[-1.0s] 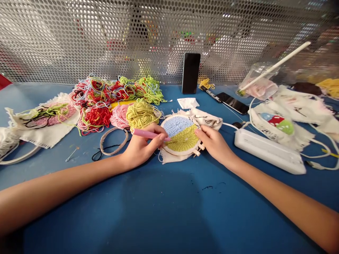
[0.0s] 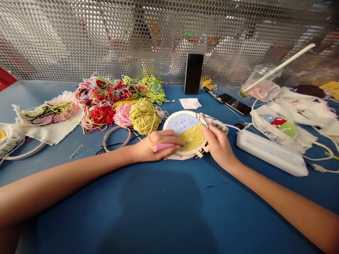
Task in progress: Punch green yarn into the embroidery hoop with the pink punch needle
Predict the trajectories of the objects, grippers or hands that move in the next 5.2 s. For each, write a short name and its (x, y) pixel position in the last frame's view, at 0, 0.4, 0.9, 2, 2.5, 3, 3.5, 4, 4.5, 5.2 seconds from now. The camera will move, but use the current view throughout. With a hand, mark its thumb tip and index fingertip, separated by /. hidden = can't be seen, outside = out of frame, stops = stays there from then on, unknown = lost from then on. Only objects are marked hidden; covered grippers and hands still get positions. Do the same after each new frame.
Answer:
pink punch needle: (165, 146) (156, 138) (154, 138) (160, 138) (161, 139) (160, 135) (172, 145) (160, 135) (158, 134) (165, 140)
left hand: (178, 148)/(186, 147) (172, 141)/(173, 142) (171, 142)/(171, 141) (175, 142)/(179, 143) (177, 144)/(182, 141) (175, 140)/(181, 140) (184, 149)/(190, 147) (176, 139)/(178, 139) (172, 137)/(175, 138) (181, 146)/(184, 144)

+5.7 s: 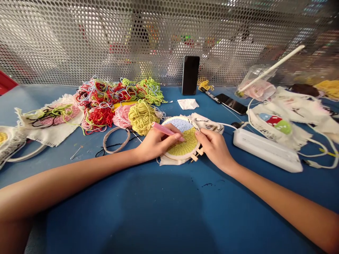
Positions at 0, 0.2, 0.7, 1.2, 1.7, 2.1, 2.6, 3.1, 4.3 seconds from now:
pink punch needle: (167, 131) (160, 127) (164, 137) (177, 144) (158, 129) (164, 131) (168, 130) (158, 123) (158, 140)
left hand: (183, 136)/(185, 140) (175, 131)/(178, 137) (182, 140)/(182, 143) (189, 149)/(191, 151) (175, 133)/(178, 140) (181, 139)/(181, 144) (184, 141)/(184, 144) (175, 132)/(174, 140) (178, 137)/(181, 150)

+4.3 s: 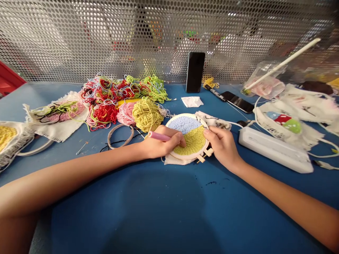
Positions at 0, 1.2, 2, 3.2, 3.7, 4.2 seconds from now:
pink punch needle: (162, 137) (157, 140) (154, 138) (162, 150) (152, 146) (151, 148)
left hand: (182, 134)/(184, 147) (169, 145)/(175, 143) (166, 146)/(172, 144) (177, 154)/(183, 151) (170, 150)/(173, 148) (168, 152)/(169, 153)

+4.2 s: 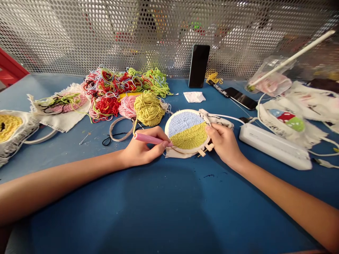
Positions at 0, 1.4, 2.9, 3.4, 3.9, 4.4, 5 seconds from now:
pink punch needle: (151, 140) (159, 169) (157, 136) (160, 124) (165, 135) (145, 131) (157, 127)
left hand: (168, 144)/(170, 145) (171, 164)/(181, 158) (172, 139)/(174, 140) (175, 136)/(176, 138) (178, 141)/(181, 140) (165, 136)/(165, 134) (172, 135)/(174, 136)
right hand: (206, 126)/(216, 138) (206, 124)/(208, 137) (206, 124)/(214, 136) (209, 128)/(211, 138) (206, 126)/(215, 137) stops

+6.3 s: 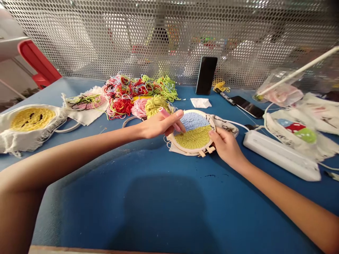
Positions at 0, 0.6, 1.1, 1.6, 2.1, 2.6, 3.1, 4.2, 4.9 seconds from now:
pink punch needle: (171, 120) (167, 123) (168, 126) (161, 130) (155, 129) (163, 135) (173, 135) (163, 131) (170, 123)
left hand: (183, 116)/(184, 133) (177, 128)/(180, 136) (181, 133)/(180, 132) (174, 133)/(174, 134) (168, 129)/(169, 131) (176, 137)/(179, 138) (182, 138)/(187, 144) (176, 132)/(182, 135) (182, 127)/(187, 133)

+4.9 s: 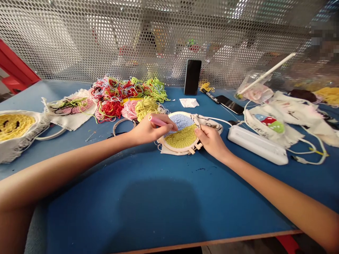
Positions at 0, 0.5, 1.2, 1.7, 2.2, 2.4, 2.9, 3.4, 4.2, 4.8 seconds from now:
pink punch needle: (161, 123) (155, 126) (170, 128) (156, 120) (160, 123) (167, 122) (169, 123) (171, 118) (167, 127) (156, 128)
left hand: (172, 126)/(177, 131) (169, 128)/(175, 133) (177, 133)/(183, 137) (171, 125)/(177, 131) (173, 128)/(179, 133) (178, 127)/(182, 132) (180, 129)/(182, 133) (180, 129)/(182, 133) (179, 133)/(183, 130) (170, 132)/(166, 130)

